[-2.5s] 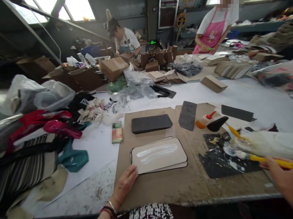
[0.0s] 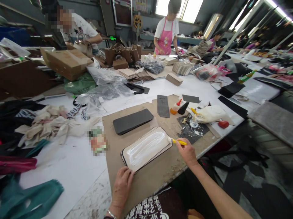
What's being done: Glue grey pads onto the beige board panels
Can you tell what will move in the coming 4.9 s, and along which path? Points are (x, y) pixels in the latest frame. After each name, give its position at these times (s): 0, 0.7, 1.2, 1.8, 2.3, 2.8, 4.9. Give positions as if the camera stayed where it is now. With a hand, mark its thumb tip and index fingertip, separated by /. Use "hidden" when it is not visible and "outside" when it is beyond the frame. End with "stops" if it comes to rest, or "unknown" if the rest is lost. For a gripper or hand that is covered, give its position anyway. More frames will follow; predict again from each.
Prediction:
yellow-handled glue brush: (178, 142) (162, 138) (143, 149) (160, 141) (171, 149) hidden hidden
beige board panel: (146, 148) (146, 149) (148, 147) (147, 149) (147, 152) (109, 177) (91, 187)
left hand: (132, 173)/(131, 171) (130, 164)/(127, 166) (128, 165)/(128, 167) (129, 167)/(127, 165) (129, 169)/(125, 169) (72, 209)/(68, 208) outside
right hand: (177, 143)/(176, 143) (160, 139)/(157, 139) (145, 147)/(145, 148) (161, 142)/(160, 142) (171, 149)/(171, 149) unknown

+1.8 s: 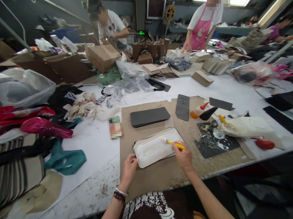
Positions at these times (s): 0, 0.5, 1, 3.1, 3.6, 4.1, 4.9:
yellow-handled glue brush: (174, 144) (185, 155) hidden hidden (158, 128) (156, 120) (153, 137)
beige board panel: (158, 148) (158, 150) (120, 162) (106, 165) (105, 169) (105, 169) (18, 211)
dark grey pad: (150, 116) (150, 116) (150, 116) (150, 116) (150, 116) (149, 116) (129, 139)
left hand: (139, 159)/(137, 157) (138, 161)/(135, 160) (90, 177)/(88, 175) (77, 193)/(74, 192) (67, 197)/(71, 192) (78, 205)/(78, 199) (112, 145)/(117, 140)
right hand: (174, 145)/(174, 144) (185, 155)/(185, 155) unknown

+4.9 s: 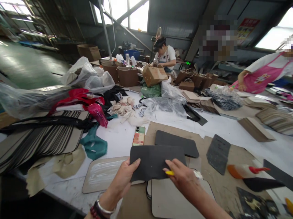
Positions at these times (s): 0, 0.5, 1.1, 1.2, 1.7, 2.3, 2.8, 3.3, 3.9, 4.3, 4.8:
yellow-handled glue brush: (182, 174) (182, 197) (147, 175) (149, 173) (150, 171) (150, 170) (149, 168) (135, 174) (140, 172) (153, 175) (140, 188)
beige board panel: (108, 174) (108, 174) (108, 174) (98, 173) (101, 171) (106, 172) (109, 172) (106, 172) (109, 170) (113, 172) (102, 175)
dark grey pad: (158, 162) (132, 183) (112, 174) (114, 171) (115, 172) (116, 172) (117, 172) (116, 172) (116, 171) (118, 171) (107, 173)
left hand: (143, 159)/(144, 155) (100, 182)/(106, 170) (87, 174)/(81, 182) (89, 173)/(83, 180) (89, 173)/(85, 179) (88, 173)/(89, 172) (103, 181)/(100, 169) (103, 182)/(100, 169) (103, 181)/(100, 169) (89, 172)/(88, 168) (81, 172)/(81, 175)
right hand: (169, 167)/(167, 162) (164, 174)/(169, 180) (141, 166)/(142, 169) (141, 164)/(142, 167) (141, 165)/(143, 166) (141, 165)/(144, 164) (141, 165)/(144, 164) (125, 162)/(126, 169) (136, 158)/(134, 161) (148, 156)/(147, 162) (134, 168)/(134, 173)

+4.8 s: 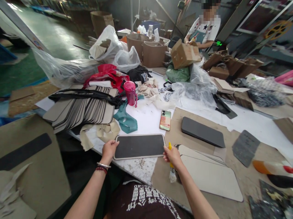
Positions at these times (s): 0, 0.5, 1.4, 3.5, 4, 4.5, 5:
yellow-handled glue brush: (172, 163) (169, 159) (170, 159) outside outside (247, 184) (237, 172)
beige board panel: (140, 147) (139, 146) (141, 146) (154, 150) stops
beige board panel: (211, 178) (211, 178) (211, 178) hidden (206, 166) (204, 164) (200, 165)
dark grey pad: (140, 147) (139, 146) (141, 146) (154, 150) stops
right hand: (164, 146)/(164, 150) (162, 145)/(163, 147) (162, 146)/(163, 149) outside unknown

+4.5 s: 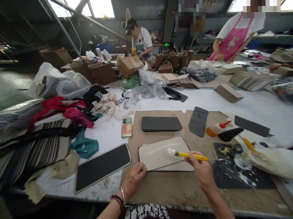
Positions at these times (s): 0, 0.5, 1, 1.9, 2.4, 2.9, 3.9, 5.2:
yellow-handled glue brush: (188, 156) (181, 149) (171, 152) (186, 166) (147, 175) (160, 165) (180, 148) (181, 164)
left hand: (140, 172)/(147, 169) (138, 172)/(146, 170) (139, 172)/(146, 170) (140, 166)/(139, 163) (139, 163)/(139, 164) (142, 163)/(138, 165) stops
right hand: (192, 155)/(191, 154) (182, 147)/(183, 148) (170, 151)/(167, 149) (185, 168)/(183, 165) (148, 181)/(144, 177) unknown

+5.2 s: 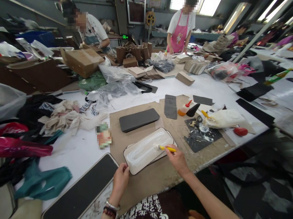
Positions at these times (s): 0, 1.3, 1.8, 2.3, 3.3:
yellow-handled glue brush: (166, 148) (180, 144) (175, 138) (180, 159) (177, 141)
left hand: (130, 167)/(127, 171) (129, 172)/(126, 174) (126, 176)/(123, 178) (123, 179)/(122, 179) (130, 174)/(128, 174)
right hand: (166, 149)/(164, 148) (180, 144)/(179, 143) (175, 137)/(174, 137) (171, 147)/(173, 149) (169, 139)/(170, 142)

